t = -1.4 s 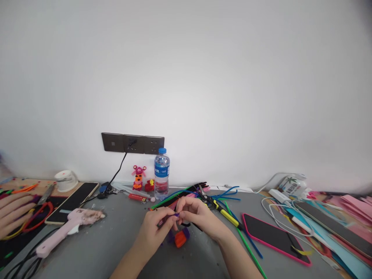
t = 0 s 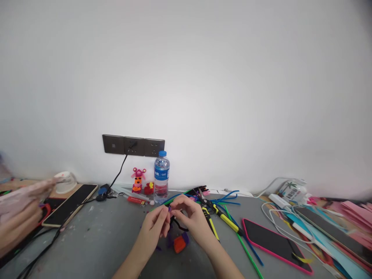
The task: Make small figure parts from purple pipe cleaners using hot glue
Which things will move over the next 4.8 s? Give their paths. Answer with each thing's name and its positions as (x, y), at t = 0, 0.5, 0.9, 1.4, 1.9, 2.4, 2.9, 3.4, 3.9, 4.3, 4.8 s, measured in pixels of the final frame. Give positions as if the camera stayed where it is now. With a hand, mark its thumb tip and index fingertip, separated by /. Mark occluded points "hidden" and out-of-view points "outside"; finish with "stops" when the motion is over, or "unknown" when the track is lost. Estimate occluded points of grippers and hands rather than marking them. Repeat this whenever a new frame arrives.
small folded purple pipe cleaner piece: (170, 209) (170, 209) (170, 210) (170, 210) (157, 205) (157, 203) (167, 207) (168, 213) (173, 211) (176, 210) (181, 208)
small folded purple pipe cleaner piece: (170, 242) (170, 242) (170, 242) (170, 242) (170, 242) (169, 240) (176, 212) (172, 215) (173, 214) (175, 263) (175, 263)
left hand: (170, 207)/(168, 224) (171, 209)/(168, 228) (171, 210)/(169, 229) (170, 209)/(167, 212) (162, 205)/(162, 205) (162, 205)/(161, 203) (167, 209)/(165, 206) (172, 216)/(158, 214) (167, 211)/(165, 211) (164, 210)/(162, 213) (168, 214)/(169, 214)
right hand: (171, 210)/(172, 208) (171, 211)/(170, 211) (171, 211)/(171, 215) (173, 210)/(170, 211) (171, 230)/(164, 231) (171, 240)/(164, 243) (178, 204)/(176, 200) (171, 210)/(170, 209) (172, 211)/(173, 212) (174, 232)/(165, 230) (178, 206)/(173, 195)

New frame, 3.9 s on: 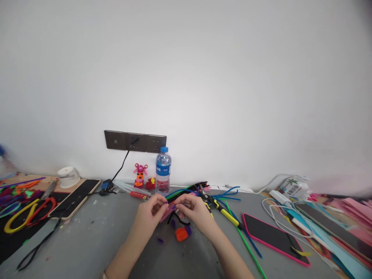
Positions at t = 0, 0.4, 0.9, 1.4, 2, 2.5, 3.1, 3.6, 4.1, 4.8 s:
small folded purple pipe cleaner piece: (174, 205) (178, 204) (182, 202) (179, 203) (172, 208) (153, 191) (176, 227) (174, 234) (171, 233) (168, 232)
small folded purple pipe cleaner piece: (174, 208) (176, 254) stops
left hand: (168, 205)/(166, 205) (165, 204)/(164, 207) (170, 208)/(171, 208) (177, 211)/(169, 206) (175, 210)/(172, 200) (152, 192)/(150, 192) (173, 227)/(177, 230) (171, 236)/(175, 234) (173, 229)/(176, 230) (169, 210)/(172, 215)
right hand: (173, 205)/(174, 206) (175, 225)/(167, 223) (180, 201)/(175, 190) (179, 201)/(173, 185) (174, 207)/(169, 186) (194, 186)/(190, 184) (199, 205)/(188, 204) (197, 198)/(191, 199) (196, 191)/(193, 193) (202, 205)/(194, 203)

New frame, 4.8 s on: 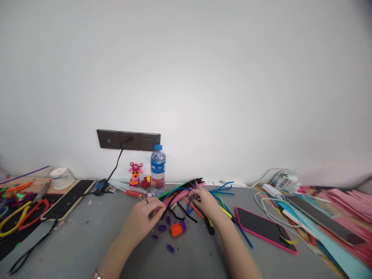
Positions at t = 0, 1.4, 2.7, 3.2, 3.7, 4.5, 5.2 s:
purple pipe cleaner length: (189, 201) (175, 200) (170, 200) (171, 202) (170, 204) (171, 199) (160, 199)
left hand: (163, 207)/(166, 212) (164, 207)/(176, 209) (169, 203)/(167, 206) (171, 208)/(167, 212) (169, 209)/(166, 215) (164, 204)/(165, 204) (160, 198)/(158, 191)
right hand: (197, 201)/(189, 199) (176, 192)/(179, 199) (172, 195)/(172, 197) (171, 198)/(171, 198) (170, 199)/(173, 200) (175, 193)/(179, 198) (169, 201)/(172, 206)

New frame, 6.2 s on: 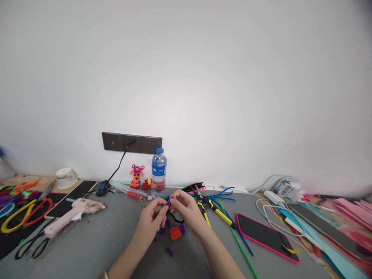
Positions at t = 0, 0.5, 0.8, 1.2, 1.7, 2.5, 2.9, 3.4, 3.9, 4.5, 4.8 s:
purple pipe cleaner length: (169, 201) (171, 204) (171, 205) (172, 211) (172, 210) (159, 194) (160, 193) (160, 192) (160, 194) (162, 195) (162, 197)
yellow and black pliers: (203, 202) (203, 202) (203, 202) (203, 202) (203, 202) (201, 202) (202, 202) (203, 189) (177, 215) (177, 214) (175, 210)
left hand: (169, 205)/(169, 209) (171, 206)/(168, 212) (171, 207)/(170, 214) (175, 213)/(173, 217) (173, 212)/(170, 216) (160, 196)/(157, 196) (160, 197)/(158, 196) (160, 197)/(159, 197) (161, 198)/(159, 199) (161, 200)/(160, 201) (162, 203)/(162, 204)
right hand: (170, 198)/(172, 201) (173, 201)/(172, 203) (174, 201)/(174, 205) (173, 205)/(175, 209) (174, 202)/(175, 210) (198, 208)/(201, 198) (203, 213)/(205, 193) (199, 193)/(194, 179) (181, 229)/(165, 215) (179, 223)/(166, 217) (174, 219)/(167, 212)

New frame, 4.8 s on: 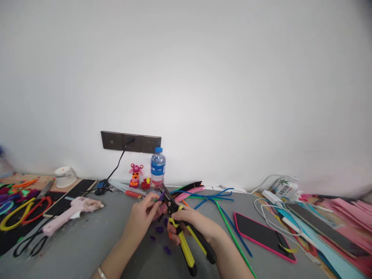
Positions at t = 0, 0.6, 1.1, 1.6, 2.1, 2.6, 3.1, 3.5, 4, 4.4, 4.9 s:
purple pipe cleaner length: (161, 196) (159, 194) (154, 191) (157, 194) (167, 206) (167, 201) (168, 198) (168, 199) (171, 204) (177, 195) (173, 193)
yellow and black pliers: (173, 208) (173, 204) (200, 199) (205, 205) stops
tiny purple pipe cleaner piece: (153, 238) (153, 238) (153, 238) (153, 238) (153, 238) (153, 238) (153, 238) (153, 238) (153, 238) (153, 238) (156, 220)
left hand: (161, 202)/(161, 203) (159, 201)/(160, 201) (157, 196)/(160, 197) (158, 198)/(164, 200) (171, 213)/(173, 223) (162, 201)/(162, 208) (158, 201)/(158, 203) (158, 201)/(158, 202) (164, 209)/(164, 209) (151, 243)/(152, 234) (151, 220)/(153, 222)
right hand: (172, 217)/(166, 211) (167, 209)/(169, 207) (196, 204)/(199, 191) (191, 189)/(193, 193) (167, 208)/(174, 218) (171, 202)/(178, 211) (180, 198)/(178, 198) (179, 195)/(176, 191) (173, 198)/(171, 199) (183, 187)/(178, 192) (176, 194)/(180, 195)

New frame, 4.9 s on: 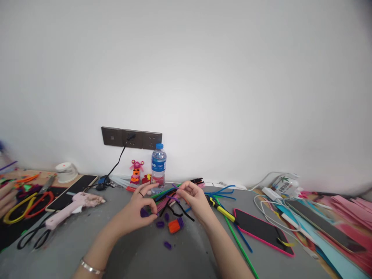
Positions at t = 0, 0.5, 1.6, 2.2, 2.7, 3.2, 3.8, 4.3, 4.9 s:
purple pipe cleaner length: (174, 189) (164, 203) (165, 201) (166, 200) (167, 199) (165, 198) (165, 200) (164, 201) (164, 204)
tiny purple pipe cleaner piece: (157, 215) (162, 204) (165, 202) (166, 200) (166, 199) (165, 199) (164, 200) (163, 201) (162, 204)
left hand: (152, 215)/(154, 216) (162, 205)/(164, 204) (163, 200)/(161, 196) (164, 200)/(161, 196) (165, 198)/(164, 200) (166, 200)/(165, 201) (162, 195)/(161, 200) (163, 196)/(162, 201) (164, 197)/(162, 204)
right hand: (177, 190)/(180, 191) (164, 202)/(167, 204) (165, 202)/(167, 206) (164, 200)/(167, 204) (169, 194)/(171, 198) (166, 198)/(169, 202) (165, 202)/(168, 202) (166, 202)/(166, 204) (166, 203)/(166, 207)

